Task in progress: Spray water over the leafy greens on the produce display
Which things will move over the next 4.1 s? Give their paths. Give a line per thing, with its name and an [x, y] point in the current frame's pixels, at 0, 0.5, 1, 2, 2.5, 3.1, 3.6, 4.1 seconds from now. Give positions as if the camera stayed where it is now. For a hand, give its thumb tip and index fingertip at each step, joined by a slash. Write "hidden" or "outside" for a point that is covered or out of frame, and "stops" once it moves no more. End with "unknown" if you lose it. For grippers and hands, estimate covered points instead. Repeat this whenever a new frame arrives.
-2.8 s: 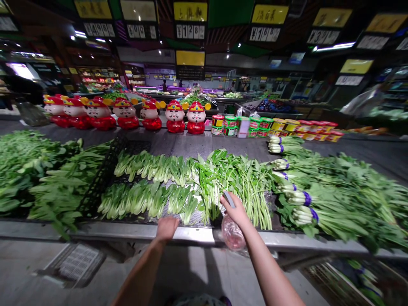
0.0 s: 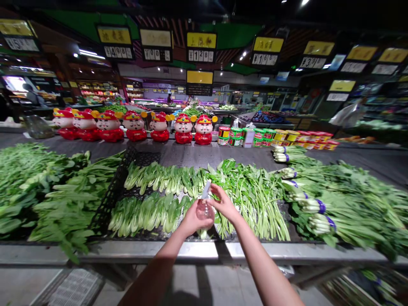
pink translucent spray bottle: [204, 208] [205, 202] [206, 205] [193, 227] [185, 235] [166, 240] [149, 241] [142, 239]
left hand: [213, 220]/[207, 202] [211, 208]/[205, 195] unknown
right hand: [208, 201]/[209, 185] [207, 218]/[207, 194] [204, 221]/[206, 197] [217, 217]/[214, 216] [219, 222]/[214, 218] [219, 225]/[215, 217] [197, 224]/[196, 216] [197, 225]/[197, 216]

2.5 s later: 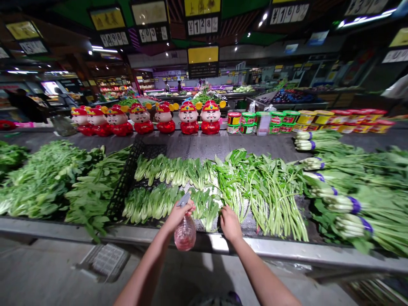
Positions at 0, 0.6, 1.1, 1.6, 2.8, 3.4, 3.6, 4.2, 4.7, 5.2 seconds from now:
pink translucent spray bottle: [185, 229] [166, 234] [151, 232] [144, 230] [131, 219] [127, 219] [126, 225] [125, 234] [118, 247] [110, 256]
left hand: [195, 204]/[194, 204] [179, 202]/[178, 206] [160, 201]/[161, 195] [154, 201]/[154, 204] [135, 190]/[136, 188] [133, 190]/[134, 189] [132, 195]/[133, 193] [133, 201]/[135, 204] [127, 211]/[129, 212] [118, 221]/[119, 226]
right hand: [224, 216]/[219, 211] [224, 219]/[221, 211] [201, 217]/[200, 209] [201, 218]/[202, 209] [203, 218]/[204, 210] stops

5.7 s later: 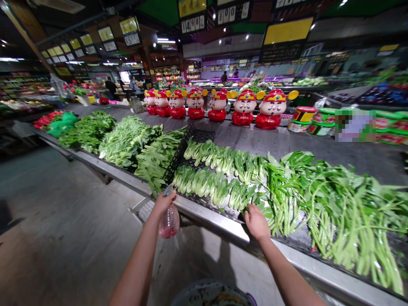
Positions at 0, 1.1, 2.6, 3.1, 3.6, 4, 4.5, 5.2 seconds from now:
pink translucent spray bottle: [169, 218] [167, 221] [180, 211] [179, 211] [191, 208] [192, 211] [196, 206] [200, 204]
left hand: [178, 190]/[175, 193] [176, 195]/[181, 195] [191, 183]/[192, 187] [187, 185]/[187, 181] [202, 182]/[201, 179] [204, 184]/[204, 184] [207, 183]/[207, 178] [214, 181]/[213, 182]

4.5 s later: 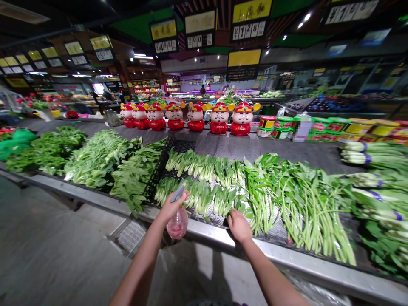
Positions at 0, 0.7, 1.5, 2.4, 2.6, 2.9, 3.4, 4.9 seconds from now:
pink translucent spray bottle: [177, 219] [182, 217] [191, 219] [197, 216] [201, 219] [204, 216] [209, 212] hidden
left hand: [187, 193]/[188, 188] [194, 190]/[195, 192] [206, 190]/[207, 193] [213, 190]/[212, 190] [218, 191]/[217, 193] [217, 189]/[216, 193] [219, 188]/[220, 188] unknown
right hand: [231, 215]/[229, 215] [230, 215]/[229, 215] [231, 215]/[229, 216] [231, 215]/[229, 212] [239, 216]/[236, 209] [248, 219]/[245, 211] [260, 223]/[257, 216] [263, 223]/[264, 225]

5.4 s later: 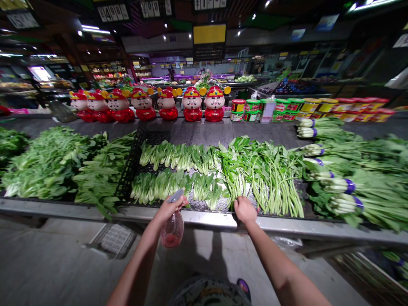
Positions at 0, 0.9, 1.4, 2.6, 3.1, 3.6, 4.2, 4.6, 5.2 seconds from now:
pink translucent spray bottle: [172, 226] [159, 235] [150, 231] [143, 234] [145, 240] [145, 236] [134, 234] [131, 235] [128, 235]
left hand: [185, 196]/[187, 195] [174, 202]/[174, 207] [161, 198]/[164, 203] [151, 201]/[153, 201] [153, 204]/[154, 210] [151, 204]/[153, 202] [141, 200]/[142, 205] unknown
right hand: [237, 200]/[237, 201] [237, 200]/[237, 201] [221, 196]/[218, 194] [218, 199]/[217, 198] stops

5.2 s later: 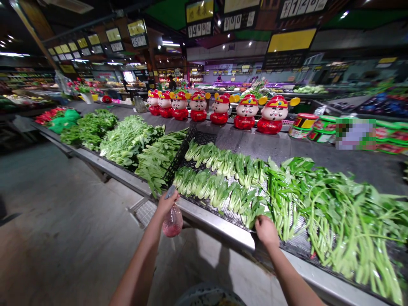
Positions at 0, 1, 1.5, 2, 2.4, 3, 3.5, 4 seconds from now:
pink translucent spray bottle: [172, 217] [166, 223] [169, 225] [169, 229] [169, 228] [172, 217] [173, 217] [179, 197]
left hand: [179, 190]/[179, 194] [175, 196]/[173, 201] [178, 199]/[177, 202] [180, 200]/[178, 205] [179, 199]/[177, 206] [179, 191]/[179, 194] [180, 191]/[180, 195] [186, 174]/[184, 173]

